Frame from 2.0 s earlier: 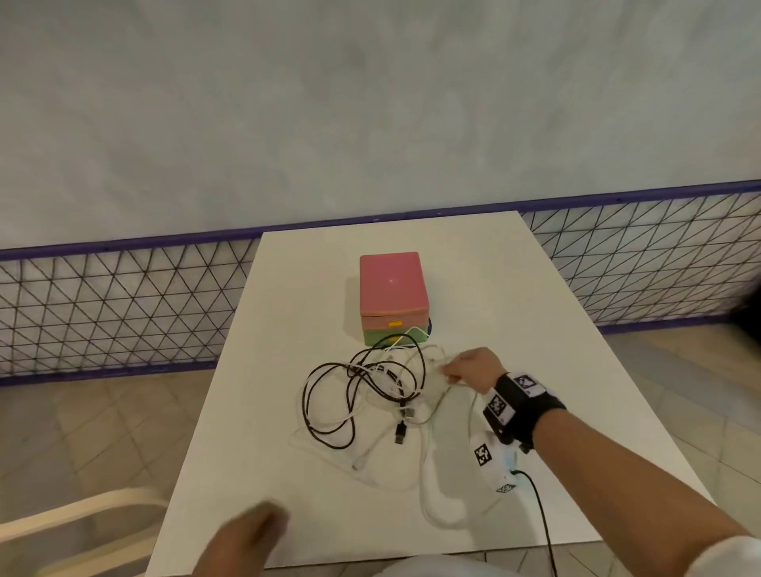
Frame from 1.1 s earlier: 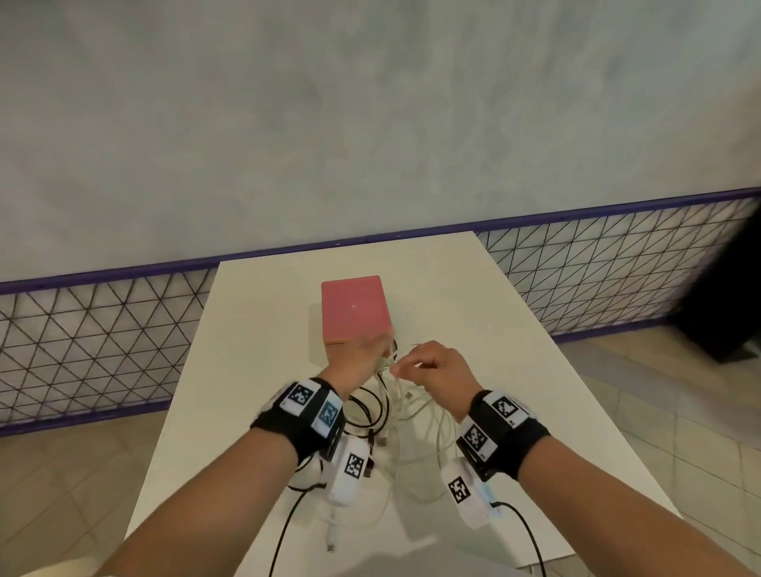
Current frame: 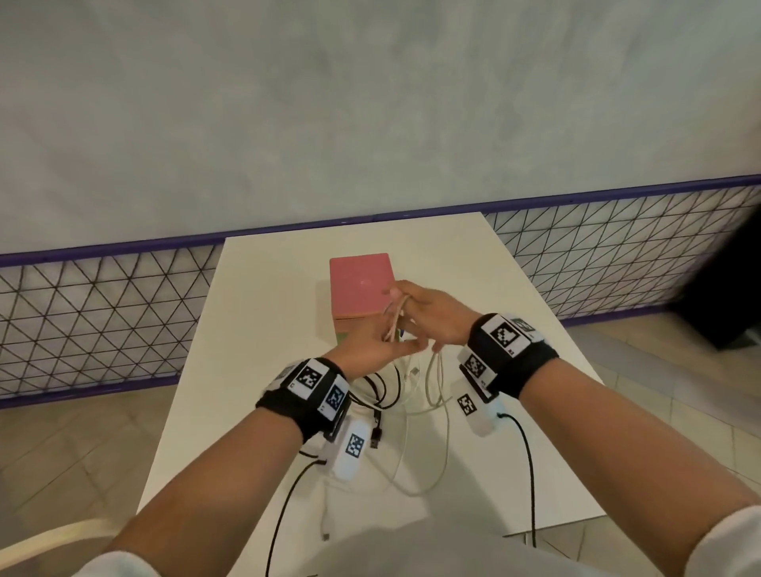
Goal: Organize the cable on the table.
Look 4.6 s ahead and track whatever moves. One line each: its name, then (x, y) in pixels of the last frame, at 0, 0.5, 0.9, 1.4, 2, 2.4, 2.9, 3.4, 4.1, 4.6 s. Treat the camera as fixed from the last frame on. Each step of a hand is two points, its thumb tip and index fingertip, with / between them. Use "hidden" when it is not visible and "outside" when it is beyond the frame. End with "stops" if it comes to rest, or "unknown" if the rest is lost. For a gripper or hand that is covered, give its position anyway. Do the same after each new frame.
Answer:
bunch of black and white cables: (395, 404) (379, 391) (357, 397) (369, 389) (367, 391) (359, 391) (365, 383) (385, 384) (372, 384) (370, 381)
left hand: (424, 338)/(422, 342) (304, 236)/(307, 276) (265, 129)/(290, 189) (324, 297)/(316, 328) (322, 312)/(312, 342) (288, 323)/(304, 334) (326, 325)/(335, 349) (364, 338)/(371, 363) (279, 276)/(286, 296) (292, 274)/(300, 294)
right hand: (396, 290)/(381, 291) (456, 344)/(463, 354) (392, 366)/(391, 364) (427, 386)/(423, 381) (443, 249)/(446, 245) (393, 392)/(390, 384) (369, 399)/(365, 401) (420, 314)/(417, 319) (451, 303)/(457, 342) (434, 394)/(448, 406)

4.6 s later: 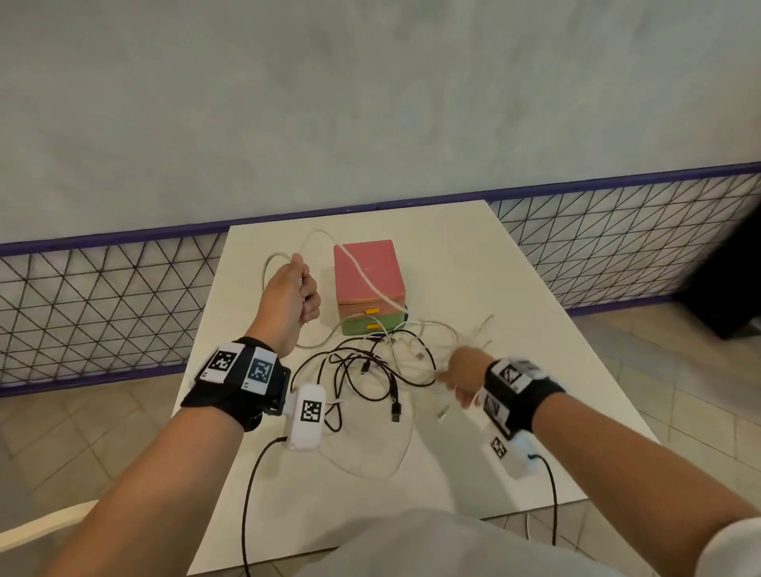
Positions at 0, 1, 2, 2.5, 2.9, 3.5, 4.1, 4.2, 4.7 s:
bunch of black and white cables: (375, 363) (367, 370) (382, 368) (384, 365) (375, 375) (373, 371) (370, 369) (374, 368) (381, 378)
left hand: (298, 257)/(305, 277) (313, 294)/(316, 307) (360, 289)/(369, 314) (329, 265)/(315, 300) (310, 290)/(312, 304) (317, 288)/(322, 303) (321, 305)/(325, 320) (322, 306)/(326, 321) (333, 311)/(336, 327)
right hand: (438, 377)/(452, 388) (490, 330)/(505, 319) (410, 309)/(413, 313) (457, 234)/(452, 254) (438, 331)/(433, 324) (409, 369)/(415, 357) (425, 338)/(432, 329) (447, 352)/(453, 335) (468, 369)/(464, 364)

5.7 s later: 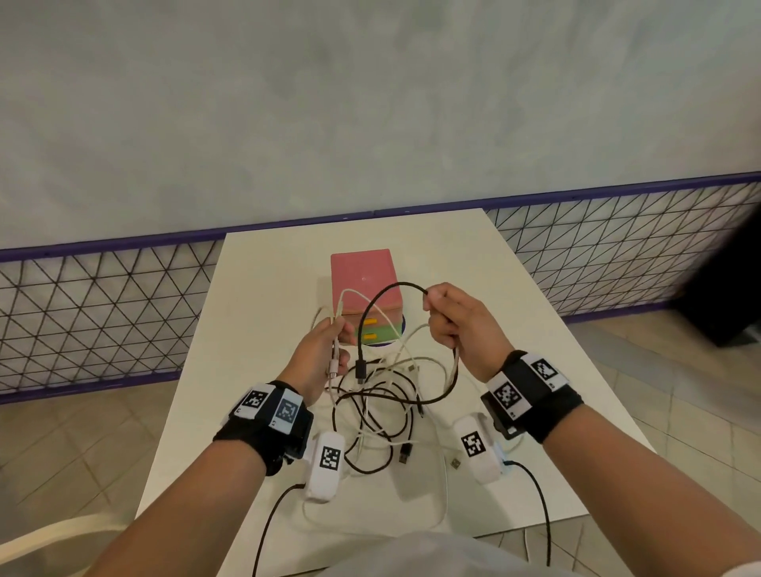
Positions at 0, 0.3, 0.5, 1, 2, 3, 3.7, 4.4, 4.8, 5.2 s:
bunch of black and white cables: (383, 390) (385, 390) (379, 388) (380, 395) (361, 379) (365, 382) (378, 393) stops
left hand: (340, 318)/(352, 331) (340, 291)/(370, 316) (317, 265)/(319, 297) (367, 273)/(349, 306) (303, 255)/(309, 285) (305, 278)/(310, 293) (354, 302)/(361, 319) (377, 317)/(400, 331) (376, 328)/(383, 343) (372, 328)/(372, 341)
right hand: (432, 293)/(428, 310) (425, 312)/(423, 319) (448, 410)/(451, 350) (390, 324)/(381, 322) (411, 365)/(397, 371) (440, 361)/(438, 364) (399, 334)/(382, 325) (397, 340)/(388, 337) (395, 355)/(387, 347) (394, 342)/(386, 334)

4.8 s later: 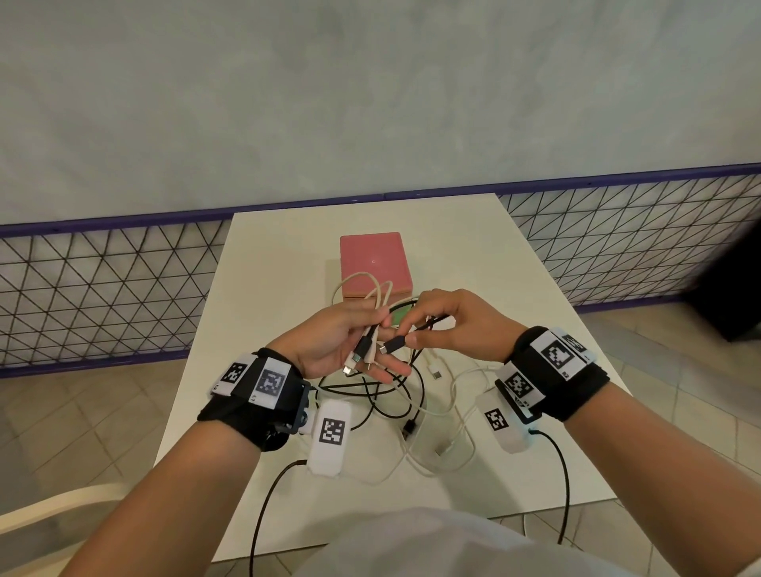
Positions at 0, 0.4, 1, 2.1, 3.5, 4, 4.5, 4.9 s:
bunch of black and white cables: (392, 383) (391, 381) (387, 369) (391, 347) (372, 354) (354, 343) (383, 347) (372, 347)
left hand: (389, 310)/(395, 325) (384, 310)/(384, 323) (344, 273)/(344, 282) (281, 215)/(281, 230) (223, 193)/(230, 208) (256, 222)/(263, 235) (354, 248)/(353, 273) (276, 203)/(286, 232)
right hand: (407, 338)/(400, 329) (406, 325)/(397, 317) (444, 333)/(446, 342) (446, 331)/(458, 337) (435, 254)/(439, 271) (393, 343)/(398, 351) (387, 244)/(378, 259) (436, 276)/(436, 276)

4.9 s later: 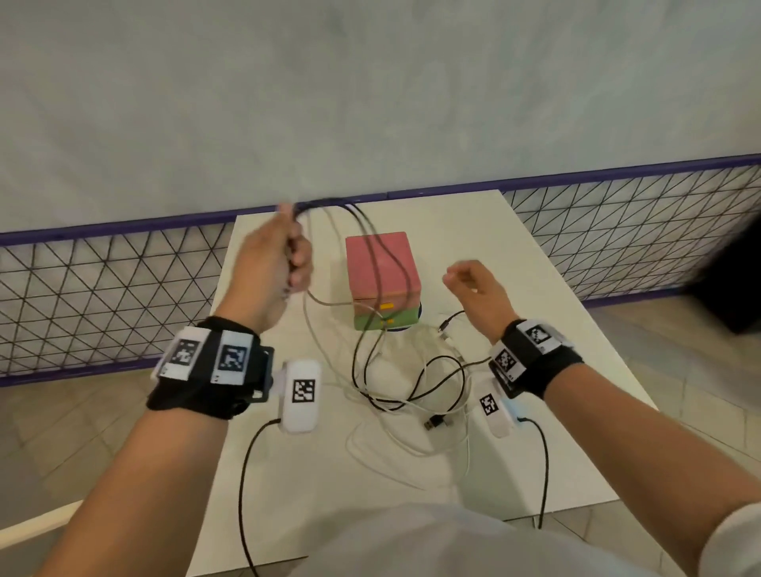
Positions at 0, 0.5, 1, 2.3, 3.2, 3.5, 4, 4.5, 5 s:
bunch of black and white cables: (386, 351) (370, 351) (375, 348) (381, 340) (409, 362) (415, 352) (419, 358) (408, 365) (415, 328)
left hand: (286, 207)/(297, 236) (233, 216)/(251, 246) (253, 218)/(272, 245) (276, 205)/(275, 217) (402, 279)/(387, 315) (400, 287)/(419, 299) (397, 293)/(384, 333) (389, 251)/(403, 312) (363, 313)/(338, 358)
right hand: (446, 277)/(446, 276) (445, 377)/(446, 372) (450, 324)/(443, 326) (452, 362)/(450, 373) (393, 293)/(399, 313) (404, 237)/(438, 281) (404, 259)/(447, 278) (383, 261)/(388, 307) (410, 264)/(446, 275)

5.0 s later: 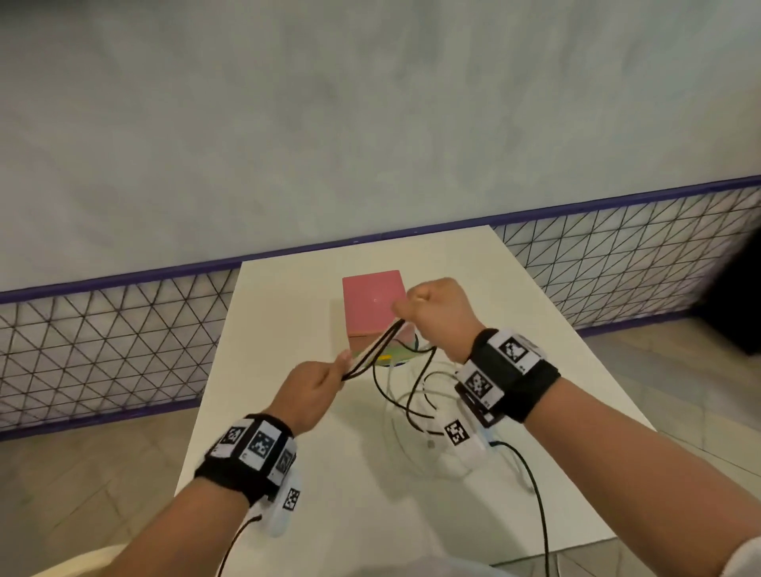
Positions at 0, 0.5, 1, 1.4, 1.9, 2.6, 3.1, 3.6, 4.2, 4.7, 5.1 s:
bunch of black and white cables: (402, 363) (395, 357) (389, 378) (382, 366) (384, 370) (386, 365) (397, 364) (382, 363) (376, 369) (388, 353) (385, 339)
left hand: (352, 350)/(331, 395) (360, 267)/(327, 308) (376, 286)/(389, 337) (349, 270)/(317, 297) (339, 273)/(305, 305) (327, 262)/(301, 308) (326, 301)/(310, 346) (276, 299)/(276, 341) (284, 282)/(281, 318) (373, 273)/(356, 319) (339, 285)/(322, 331)
right hand: (395, 302)/(427, 312) (383, 302)/(413, 349) (372, 299)/(390, 336) (445, 343)/(438, 344) (471, 292)/(466, 329) (443, 344)/(441, 349) (471, 287)/(493, 323) (524, 279)/(531, 309) (487, 373)/(504, 365) (384, 337)/(396, 352) (406, 333)/(428, 358)

